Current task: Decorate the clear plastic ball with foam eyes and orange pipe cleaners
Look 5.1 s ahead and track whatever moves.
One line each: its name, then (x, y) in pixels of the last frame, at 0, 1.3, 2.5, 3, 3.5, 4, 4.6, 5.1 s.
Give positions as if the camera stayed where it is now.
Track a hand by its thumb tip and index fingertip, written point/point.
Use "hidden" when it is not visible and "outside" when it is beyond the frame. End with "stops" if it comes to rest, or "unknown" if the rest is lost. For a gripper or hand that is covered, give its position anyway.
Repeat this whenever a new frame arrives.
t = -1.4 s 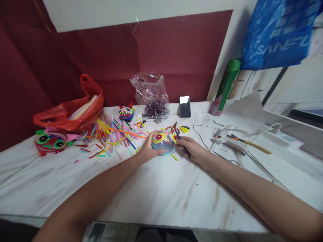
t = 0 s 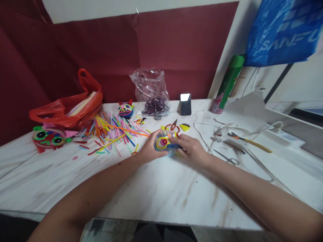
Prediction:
clear plastic ball with foam eyes: (165, 143) (166, 140) (147, 127) (138, 121) (151, 128) (164, 142) stops
black-handled craft tool: (175, 146) (178, 139) (171, 146) (167, 133) (192, 125) (196, 132) stops
left hand: (168, 153)/(161, 130) (162, 139)/(159, 132) (146, 126)/(142, 121) (135, 119)/(131, 117) (149, 127)/(145, 121) (168, 152)/(159, 130) (162, 148)/(156, 133) (162, 148)/(157, 134)
right hand: (177, 146)/(169, 141) (174, 136)/(174, 139) (171, 151)/(171, 148) (168, 136)/(169, 136) (196, 130)/(194, 127) (172, 143)/(167, 131) (168, 149)/(171, 134) (169, 149)/(169, 132)

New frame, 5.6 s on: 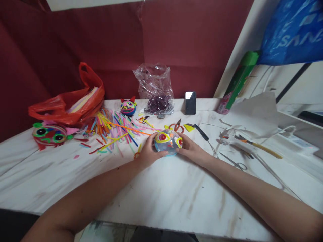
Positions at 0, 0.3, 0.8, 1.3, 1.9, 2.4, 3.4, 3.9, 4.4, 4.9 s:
clear plastic ball with foam eyes: (168, 143) (168, 142) (171, 145) (172, 144) (173, 144) (177, 139) (169, 148) stops
yellow pipe cleaner: (113, 142) (113, 142) (113, 142) (113, 142) hidden hidden hidden (176, 150) (167, 154) (172, 151)
left hand: (168, 152)/(160, 134) (168, 153)/(160, 133) (160, 146)/(159, 135) (140, 151)/(140, 152) (136, 133)/(137, 136) (152, 151)/(152, 154) unknown
right hand: (176, 149)/(173, 134) (177, 147)/(173, 135) (176, 151)/(174, 134) (177, 147)/(174, 135) (177, 147)/(175, 135) (180, 141)/(179, 132) (186, 131)/(183, 127) (187, 152)/(184, 153) (183, 154)/(178, 156) (184, 149)/(182, 149)

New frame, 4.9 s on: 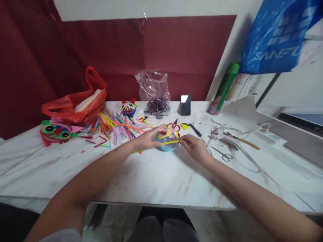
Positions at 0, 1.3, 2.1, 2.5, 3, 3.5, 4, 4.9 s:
yellow pipe cleaner: (171, 143) (182, 120) hidden hidden hidden hidden hidden hidden
white hot glue gun: (221, 135) (221, 135) (221, 135) (221, 135) (220, 130) (222, 120) (209, 129) (211, 127)
left hand: (163, 145)/(168, 134) (169, 149)/(169, 129) (164, 146)/(165, 128) (164, 144)/(166, 128) (164, 141)/(165, 126) (164, 141)/(165, 126) (166, 148)/(165, 128) (167, 146)/(160, 126)
right hand: (180, 141)/(179, 142) (192, 126)/(193, 129) (196, 139)/(193, 138) (199, 151)/(201, 153) (220, 135)/(222, 135) (227, 121)/(224, 114) (212, 125)/(212, 124) (171, 142)/(172, 127)

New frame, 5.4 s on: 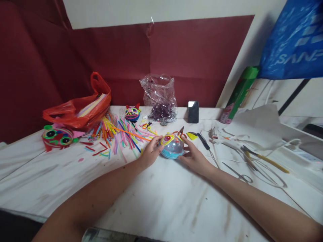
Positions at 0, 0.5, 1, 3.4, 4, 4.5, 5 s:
clear plastic ball with foam eyes: (172, 146) (167, 147) (165, 146) (171, 146) (176, 155) (175, 153) (173, 155)
left hand: (164, 145)/(164, 138) (165, 156)/(163, 135) (164, 153)/(160, 133) (174, 158)/(161, 133) (177, 173)/(171, 140) (170, 151)/(166, 145) (172, 163)/(166, 142)
right hand: (178, 156)/(180, 137) (180, 155)/(179, 140) (182, 153)/(178, 146) (195, 148)/(191, 137) (178, 167)/(179, 142) (179, 168)/(178, 141) (177, 172)/(177, 142)

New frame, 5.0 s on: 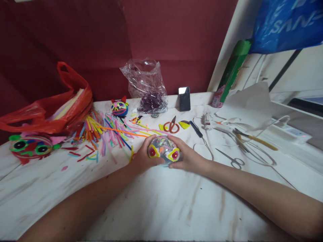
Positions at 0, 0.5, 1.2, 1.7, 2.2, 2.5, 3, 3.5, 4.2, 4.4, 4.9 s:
clear plastic ball with foam eyes: (164, 151) (157, 145) (160, 147) (159, 146) (160, 147) (161, 148) (160, 148) (163, 147) (159, 153) stops
long orange pipe cleaner: (124, 132) (124, 132) (124, 132) (124, 132) (124, 132) (124, 132) (124, 132) (130, 136) (141, 178) (164, 175) (165, 179)
right hand: (170, 168)/(167, 136) (180, 135)/(185, 145) (178, 141)/(180, 143) (181, 142)/(181, 147) (179, 143)/(184, 150) (176, 145)/(176, 145) (170, 161)/(169, 138) (169, 157)/(167, 135) (171, 177)/(167, 177) (181, 165)/(180, 165) (176, 175)/(172, 175)

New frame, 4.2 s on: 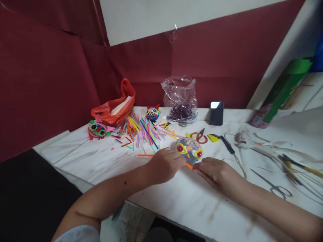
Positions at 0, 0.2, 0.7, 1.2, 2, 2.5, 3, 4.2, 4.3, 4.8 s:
clear plastic ball with foam eyes: (188, 151) (188, 151) (188, 151) (189, 149) (192, 147) (193, 145) (189, 146) stops
long orange pipe cleaner: (174, 161) (192, 165) (193, 167) (208, 158) (216, 152) (224, 159) (226, 165) (231, 170) stops
left hand: (181, 163)/(179, 165) (173, 160)/(173, 162) (176, 161)/(174, 163) (186, 156)/(192, 139) (188, 143)/(192, 138) (195, 156)/(188, 134) (194, 156)/(187, 136) (193, 157)/(187, 136) (194, 158)/(186, 136) (195, 157)/(193, 151)
right hand: (198, 168)/(193, 170) (207, 164)/(206, 166) (202, 170)/(197, 172) (206, 158)/(203, 161) (208, 151)/(203, 151) (209, 150)/(203, 150) (207, 156)/(204, 157) (207, 159)/(203, 160) stops

